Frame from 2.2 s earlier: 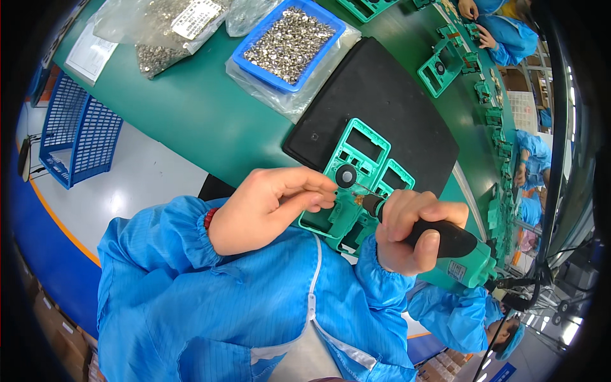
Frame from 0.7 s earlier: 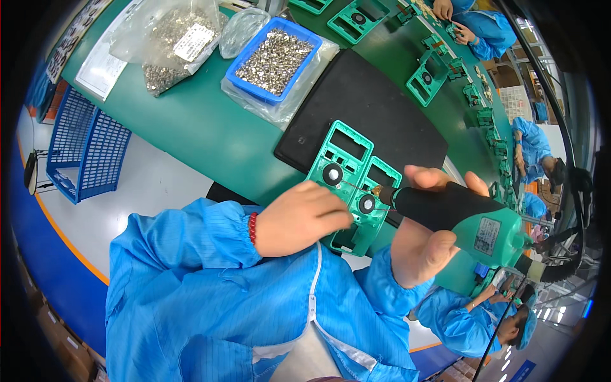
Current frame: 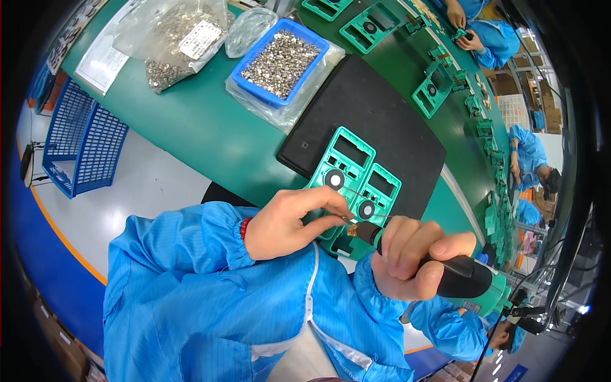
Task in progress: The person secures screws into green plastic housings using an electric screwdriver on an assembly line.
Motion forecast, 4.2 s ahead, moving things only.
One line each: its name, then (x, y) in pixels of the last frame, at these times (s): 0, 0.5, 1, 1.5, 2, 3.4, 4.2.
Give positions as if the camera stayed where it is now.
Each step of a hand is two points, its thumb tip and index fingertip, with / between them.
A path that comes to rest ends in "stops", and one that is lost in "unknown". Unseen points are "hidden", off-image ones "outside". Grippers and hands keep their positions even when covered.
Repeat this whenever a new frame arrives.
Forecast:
green and black electric screwdriver: (449, 273) (445, 270) (456, 234) (436, 199) (426, 188) (414, 172) (432, 235)
green plastic housing: (334, 180) (334, 180) (334, 180) (334, 180) (334, 180) (326, 169) (321, 155)
left hand: (339, 223)/(346, 211) (339, 223)/(349, 210) (314, 115)/(324, 102) (297, 60)/(291, 56) (319, 218)/(333, 206) (334, 223)/(336, 210) (328, 210)/(323, 196)
right hand: (435, 276)/(438, 251) (432, 276)/(435, 247) (444, 217)/(446, 204) (419, 183)/(427, 171) (407, 170)/(417, 162) (380, 155)/(391, 148) (416, 260)/(434, 213)

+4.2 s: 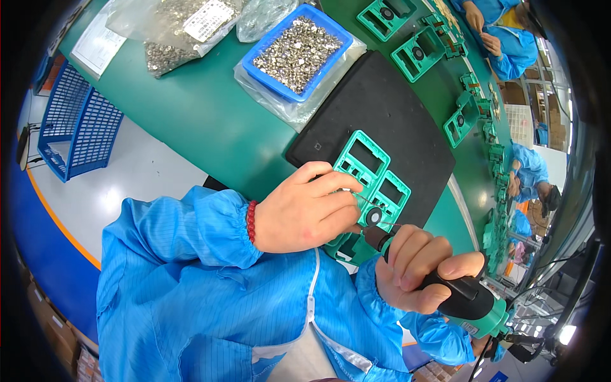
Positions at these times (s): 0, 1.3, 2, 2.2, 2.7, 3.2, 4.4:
green and black electric screwdriver: (449, 289) (428, 209) (424, 210) (414, 188) (454, 253) (439, 284) (446, 240)
green plastic housing: (351, 180) (334, 178) (341, 181) (330, 165) (323, 166) (323, 159) (323, 159)
left hand: (347, 230)/(347, 219) (322, 77)/(322, 67) (312, 213)/(329, 202) (309, 197)/(322, 184) (315, 202)/(314, 191) (325, 217)/(326, 207) (291, 36)/(297, 27)
right hand: (433, 310)/(453, 269) (391, 195)/(410, 182) (375, 189)/(402, 169) (353, 161)/(386, 146) (435, 255)/(449, 216) (377, 286)/(428, 256) (431, 221)/(439, 207)

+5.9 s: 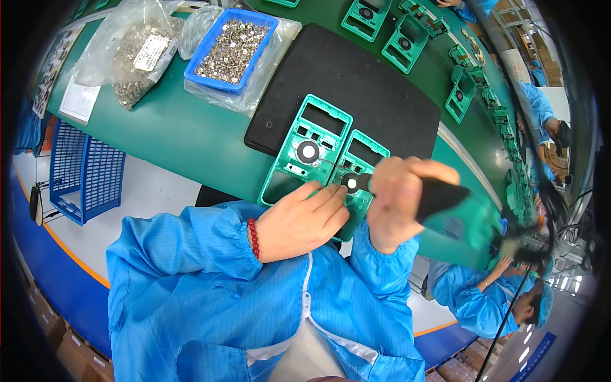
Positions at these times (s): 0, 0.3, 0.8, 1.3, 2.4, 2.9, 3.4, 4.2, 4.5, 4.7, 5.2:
green and black electric screwdriver: (439, 201) (463, 252) (455, 278) (458, 261) (426, 192) (415, 181) (409, 164) (463, 243) (461, 245) (458, 256) (447, 248)
green plastic housing: (351, 183) (353, 183) (353, 183) (353, 183) (352, 181) (351, 179) (353, 177) (361, 177) (365, 177) stops
left hand: (329, 220)/(339, 207) (330, 221)/(340, 212) (343, 218)/(349, 212) (340, 218)/(374, 179) (324, 207)/(331, 199) (328, 206)/(332, 197) (332, 203)/(346, 190) (326, 206)/(347, 193) (333, 205)/(352, 194) (345, 207)/(348, 200) (345, 206)/(351, 199)
right hand: (392, 179)/(418, 166) (445, 247)/(447, 216) (433, 286)/(444, 248) (436, 256)/(444, 221) (378, 165)/(403, 159) (377, 159)/(399, 155) (372, 154)/(396, 144) (412, 261)/(427, 216) (409, 257)/(425, 213) (440, 274)/(447, 233) (396, 252)/(424, 219)

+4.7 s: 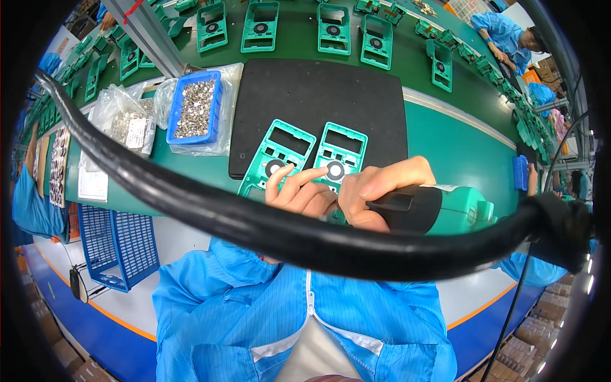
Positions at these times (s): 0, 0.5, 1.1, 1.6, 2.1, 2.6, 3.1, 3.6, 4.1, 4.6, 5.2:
green and black electric screwdriver: (428, 208) (425, 206) (399, 175) (388, 167) (397, 167) (421, 103) stops
green plastic housing: (275, 169) (275, 169) (275, 169) (275, 169) (275, 169) (275, 167) (285, 172) (335, 240) (477, 136) (470, 90) (467, 87)
green plastic housing: (334, 171) (338, 170) (334, 168) (334, 166) (331, 173) (334, 175) (331, 168) (375, 209) (502, 145) (491, 97) (485, 104)
green plastic housing: (333, 29) (333, 29) (333, 29) (333, 29) (333, 29) (333, 29) (333, 29) (333, 29) (333, 29) (333, 29) (359, 27)
left hand: (332, 204)/(332, 197) (334, 203)/(335, 195) (340, 222)/(333, 178) (340, 221)/(334, 179) (337, 220)/(333, 178) (266, 227)/(271, 216) (261, 214)/(265, 208) unknown
right hand: (398, 231)/(388, 188) (361, 225)/(373, 184) (341, 170)/(360, 151) (336, 166)/(351, 152) (340, 161)/(361, 149) (345, 216)/(356, 182) (285, 233)/(296, 219) (368, 285)/(371, 264) (476, 164)/(481, 159) (474, 111)/(477, 100) (338, 26)/(351, 30)

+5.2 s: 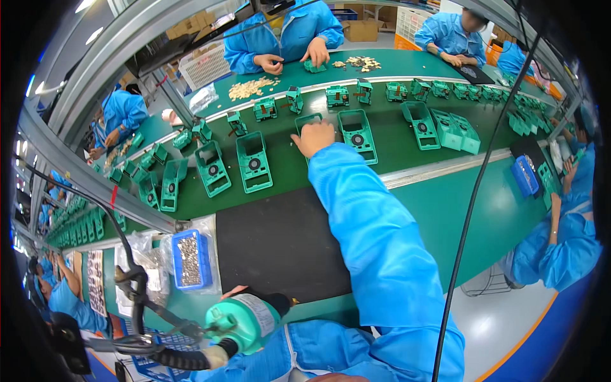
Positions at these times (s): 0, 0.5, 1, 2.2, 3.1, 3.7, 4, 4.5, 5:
green and black electric screwdriver: (248, 320) (248, 320) (248, 320) (262, 355) (247, 359) (184, 370) (177, 354) (221, 350) (235, 349)
green plastic housing: (310, 134) (301, 136) (247, 187) (281, 289) (267, 298) stops
green plastic housing: (357, 138) (357, 138) (286, 230) (305, 291) stops
left hand: (253, 305)/(253, 297) (255, 298)/(256, 291) (251, 297)/(246, 289) (309, 337)/(301, 331) (204, 254)/(204, 251) (258, 300)/(252, 298) (270, 317)/(259, 311) (270, 326)/(262, 320) (271, 331)/(263, 322)
right hand: (297, 135)/(310, 133) (277, 145)/(281, 141) (279, 223)/(263, 219) (276, 370)/(268, 299) (305, 337)/(315, 259) (263, 315)/(239, 280) (219, 342)/(227, 296) (215, 364)/(225, 323) (223, 371)/(220, 331)

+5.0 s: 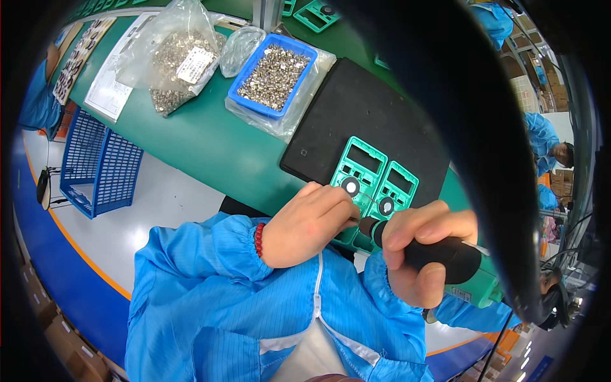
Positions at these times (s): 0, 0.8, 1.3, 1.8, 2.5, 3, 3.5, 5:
green and black electric screwdriver: (445, 263) (441, 203) (434, 196) (437, 184) (455, 247) (449, 256) (450, 230) (410, 181)
left hand: (348, 231)/(354, 217) (276, 74)/(273, 73) (337, 208)/(342, 198) (339, 220)/(342, 210) (344, 212)/(348, 198) (345, 219)/(352, 206) (300, 114)/(302, 103) (318, 192)/(326, 182)
right hand: (414, 295)/(434, 230) (431, 187)/(432, 167) (422, 179)/(416, 166) (418, 163)/(420, 157) (443, 256)/(438, 203) (425, 276)/(418, 225) (437, 232)/(423, 194) (354, 171)/(367, 154)

